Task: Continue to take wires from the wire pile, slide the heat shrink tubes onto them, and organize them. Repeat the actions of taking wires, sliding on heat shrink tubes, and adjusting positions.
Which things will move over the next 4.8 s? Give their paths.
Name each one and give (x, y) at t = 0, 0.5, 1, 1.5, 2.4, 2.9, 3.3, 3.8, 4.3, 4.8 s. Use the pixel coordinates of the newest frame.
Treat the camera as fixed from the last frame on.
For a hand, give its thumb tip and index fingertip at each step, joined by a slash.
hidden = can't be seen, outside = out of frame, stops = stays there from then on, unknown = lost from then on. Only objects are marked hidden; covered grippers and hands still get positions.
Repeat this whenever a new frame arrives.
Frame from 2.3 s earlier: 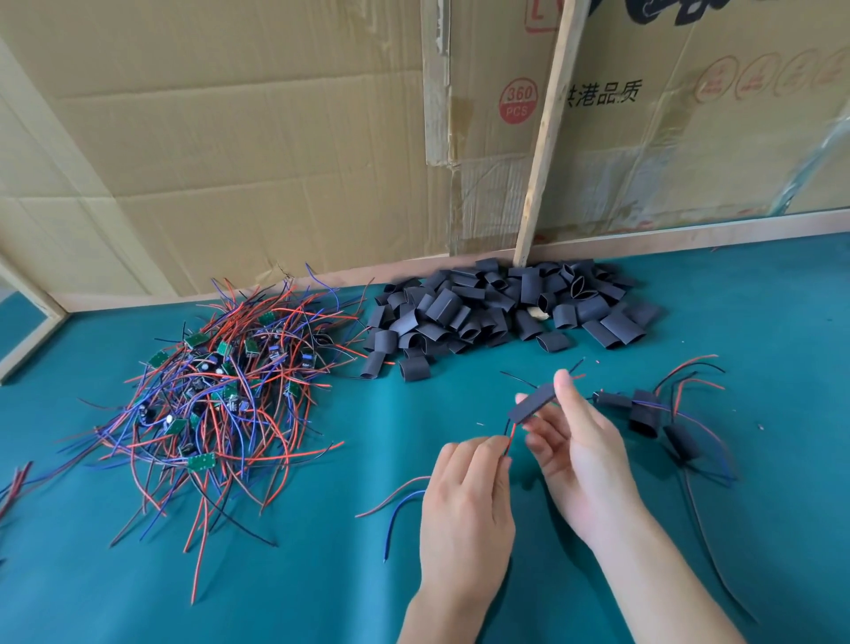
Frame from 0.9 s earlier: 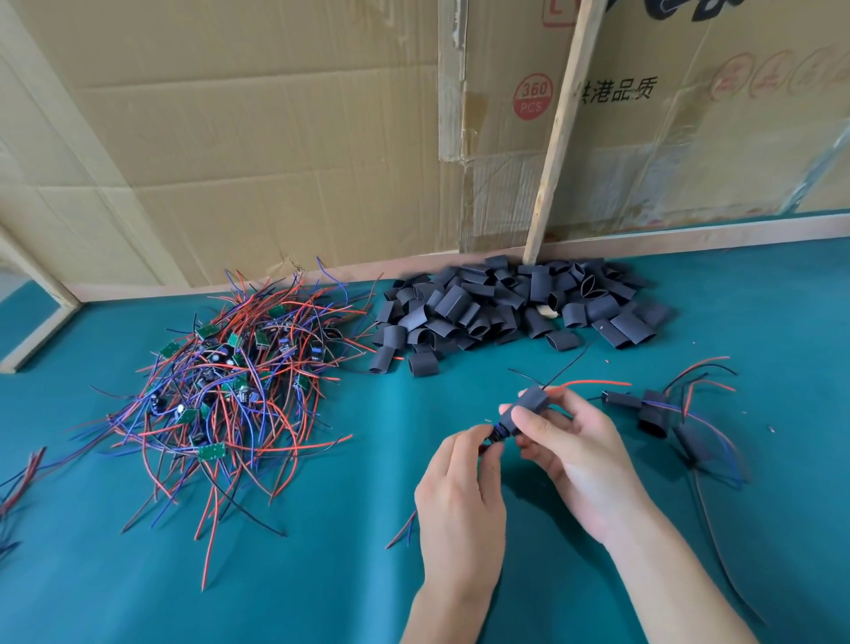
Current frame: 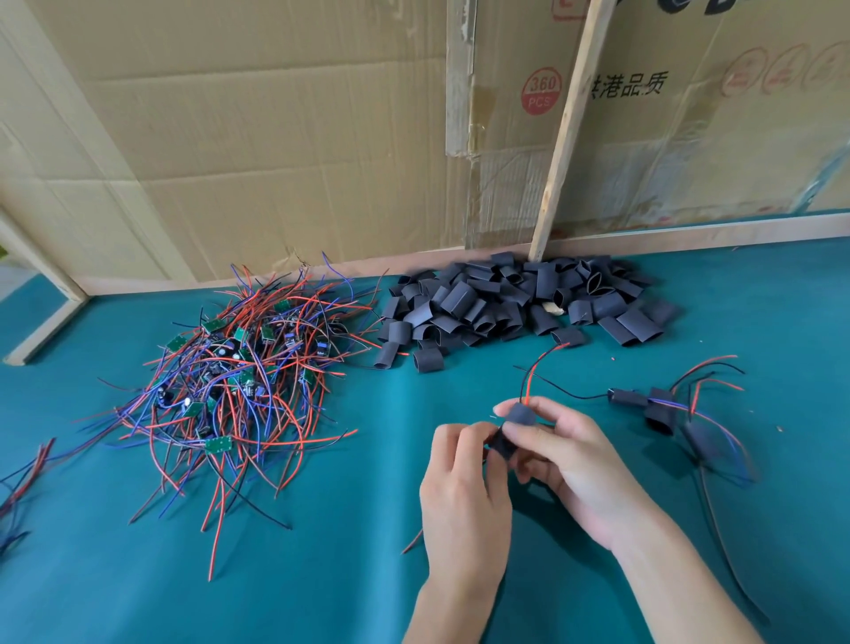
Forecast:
black heat shrink tube: (513, 429) (665, 418) (636, 423) stops
small circuit board with wires: (506, 437) (665, 420) (636, 423) stops
small circuit board with wires: hidden hidden hidden hidden hidden (438, 441) (431, 434) (457, 438) (464, 436) (469, 438)
black heat shrink tube: (428, 359) (428, 359) (428, 359) (428, 359) (428, 359) (428, 359) (427, 364) (503, 341) (543, 342) (523, 351)
left hand: (486, 453)/(496, 434) (502, 457)/(511, 443) unknown
right hand: (504, 430)/(497, 421) (667, 377)/(681, 377) unknown

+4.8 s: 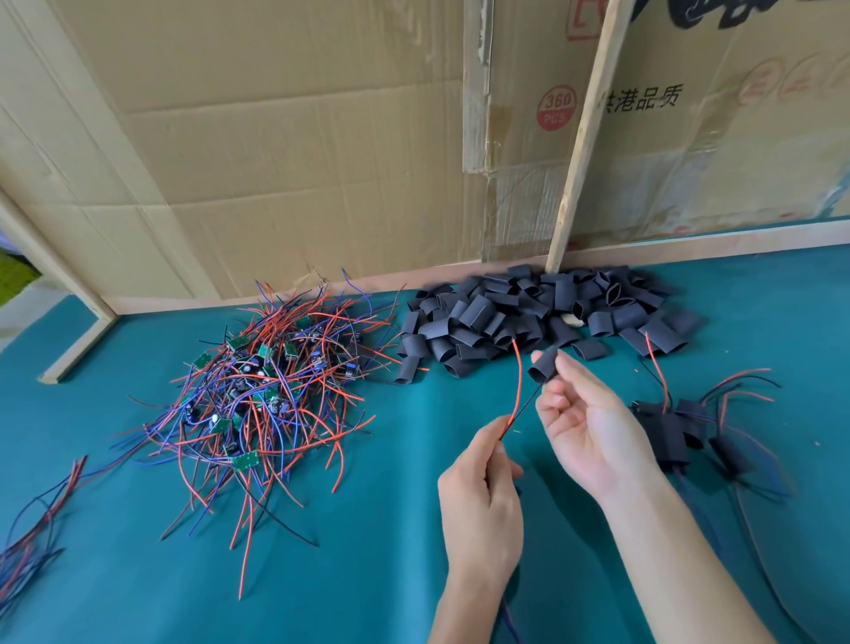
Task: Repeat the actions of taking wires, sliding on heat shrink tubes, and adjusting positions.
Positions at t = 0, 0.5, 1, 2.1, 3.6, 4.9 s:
black heat shrink tube: (546, 365) (566, 354) (570, 357) (570, 368) (511, 406) (497, 432)
left hand: (492, 447)/(521, 421) (492, 460)/(523, 421) (491, 462)/(526, 429) (481, 451)/(515, 433) (500, 450)/(497, 432) (491, 448)/(483, 442)
right hand: (554, 361)/(547, 353) (577, 354)/(570, 346) (577, 354)/(574, 347) (581, 363)/(573, 351) (515, 404)/(513, 390) (492, 421)/(494, 414)

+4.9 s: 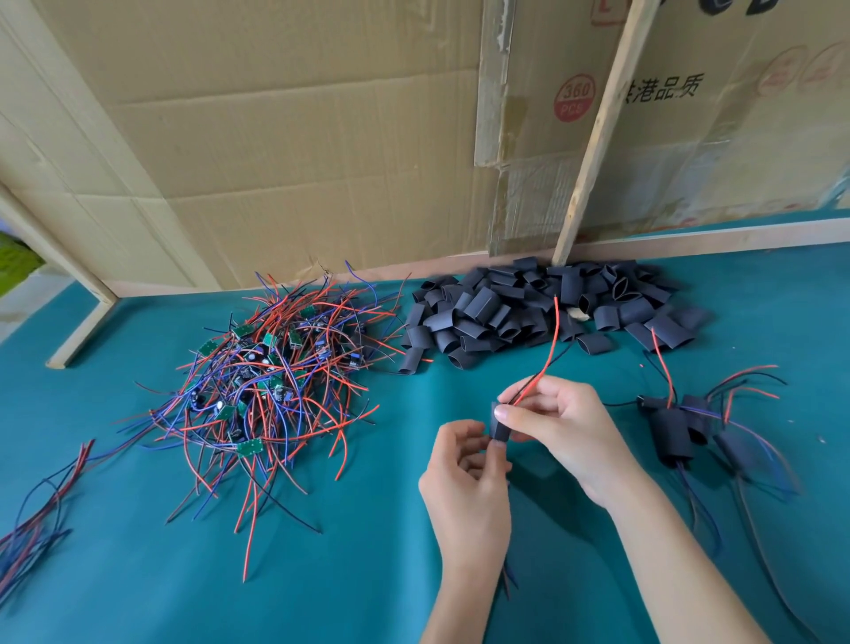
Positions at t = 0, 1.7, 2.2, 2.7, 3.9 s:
small circuit board with wires: (499, 430) (714, 451) stops
black heat shrink tube: (501, 424) (714, 451) stops
small circuit board with wires: hidden (339, 354) (444, 419) (452, 428) (463, 459)
right hand: (497, 412)/(499, 405) (394, 358)/(399, 368) (520, 430)/(505, 437) (532, 449)/(527, 453) (510, 305)/(501, 301)

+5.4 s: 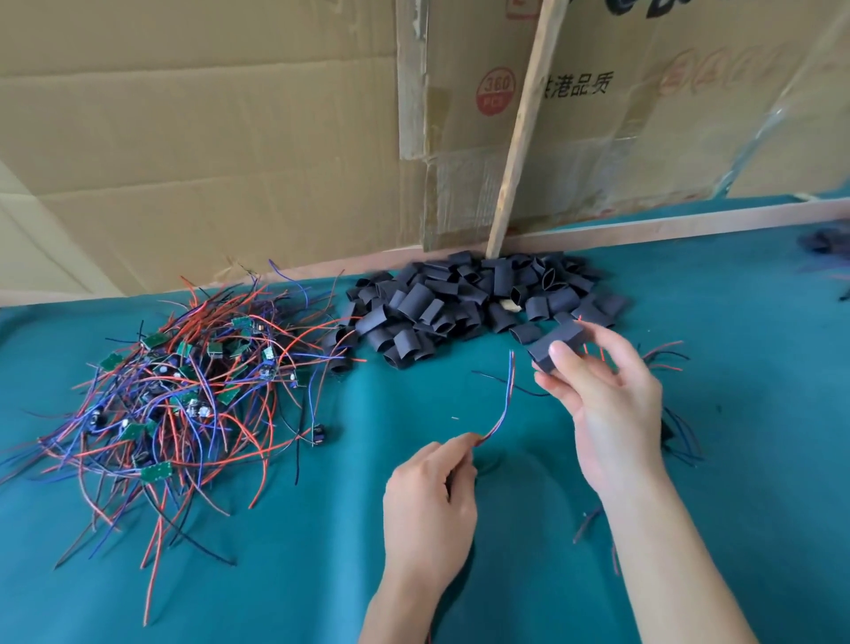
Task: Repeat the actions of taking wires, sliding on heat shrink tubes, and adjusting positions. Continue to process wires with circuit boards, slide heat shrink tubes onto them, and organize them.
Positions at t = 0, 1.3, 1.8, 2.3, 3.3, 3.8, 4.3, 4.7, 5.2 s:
small circuit board with wires: (458, 465) (455, 447) (463, 437) (460, 437) (572, 409) (613, 419) stops
black heat shrink tube: (558, 344) (464, 420) (493, 395) (472, 410) (571, 405) (613, 419) stops
small circuit board with wires: (319, 434) (319, 434) (319, 434) (319, 434) (319, 434) (317, 436) (349, 390) (436, 450) (411, 453)
left hand: (465, 462)/(486, 444) (450, 447)/(440, 427) (454, 453)/(461, 444) (455, 452)/(458, 444) (453, 453)/(462, 454) (446, 460)/(445, 478) (438, 463)/(450, 456) (398, 427)/(431, 440) (394, 431)/(411, 450)
right hand: (554, 348)/(568, 328) (460, 425)/(457, 398) (488, 402)/(491, 378) (467, 410)/(471, 398) (560, 389)/(552, 387) (319, 452)/(299, 424) (347, 415)/(334, 396) (454, 480)/(429, 472) (412, 349)/(386, 320)

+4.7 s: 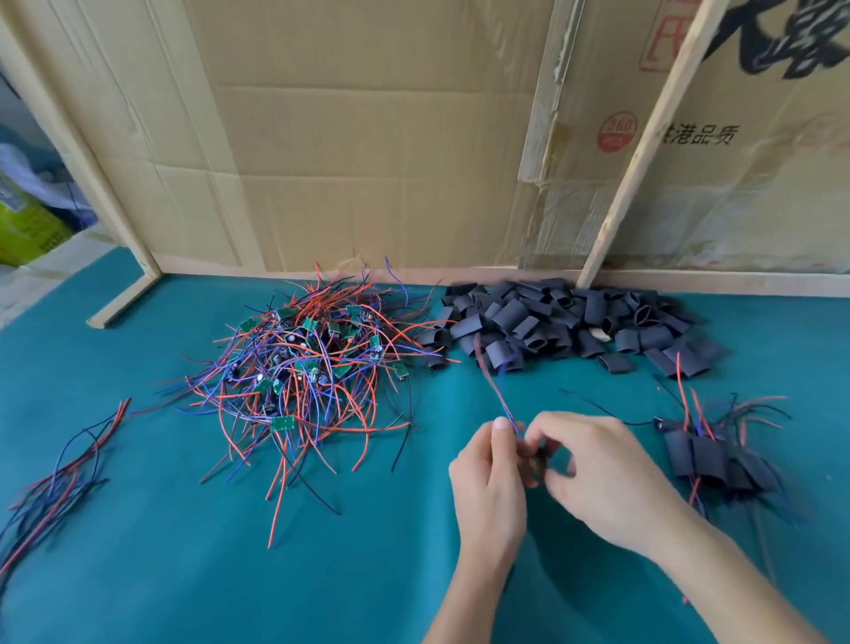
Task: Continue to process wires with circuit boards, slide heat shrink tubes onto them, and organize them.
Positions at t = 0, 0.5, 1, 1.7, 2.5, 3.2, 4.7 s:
small circuit board with wires: (534, 451) (506, 450) (496, 447) (514, 458) (519, 462) (518, 458) (533, 440)
black heat shrink tube: (501, 355) (497, 353) (526, 405) (580, 403) (594, 375) (582, 371) (552, 415)
left hand: (503, 422)/(530, 441) (494, 426)/(510, 446) (494, 425)/(503, 426) (523, 446)/(537, 449) (534, 453)/(547, 452) (531, 453)/(544, 457) (537, 451)/(544, 439)
right hand: (550, 482)/(532, 468) (507, 358)/(484, 327) (528, 431)/(517, 382) (585, 410)/(600, 403) (602, 377)/(625, 379) (582, 377)/(607, 355) (571, 417)/(574, 401)

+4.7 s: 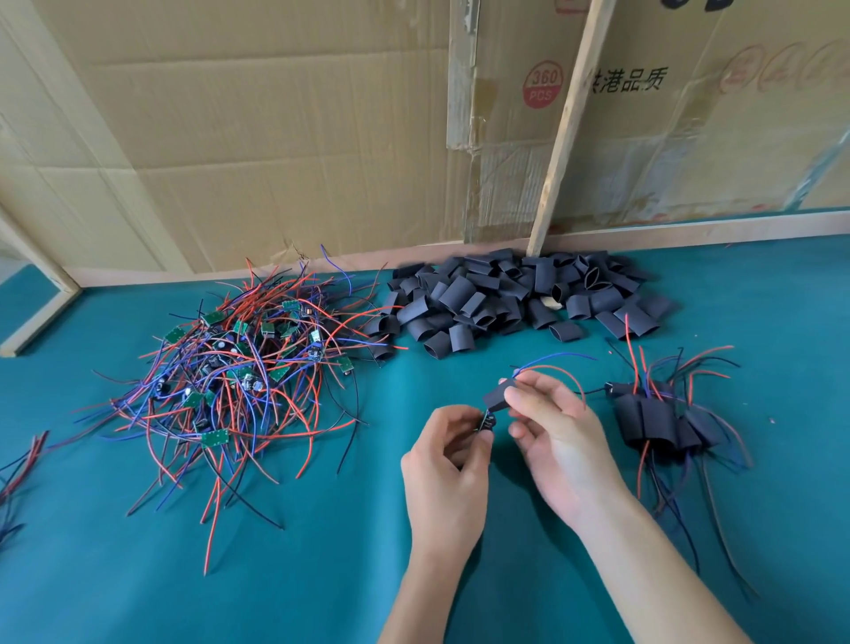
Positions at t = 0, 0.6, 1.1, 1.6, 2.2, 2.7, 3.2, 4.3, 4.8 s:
small circuit board with wires: (486, 421) (486, 421) (497, 420) (489, 431) (663, 395) (690, 456) stops
black heat shrink tube: (501, 394) (501, 405) (505, 408) (490, 427) (663, 392) (690, 456) stops
small circuit board with black wires: (344, 364) (344, 364) (344, 364) (344, 364) (344, 364) hidden hidden (450, 403) (453, 403)
black heat shrink tube: (461, 337) (461, 337) (461, 337) (461, 337) (461, 337) (461, 337) hidden (464, 367) (470, 418)
right hand: (509, 398)/(516, 379) (506, 395)/(508, 386) (509, 392)/(508, 388) (486, 411)/(487, 413) (615, 395)/(635, 397) unknown

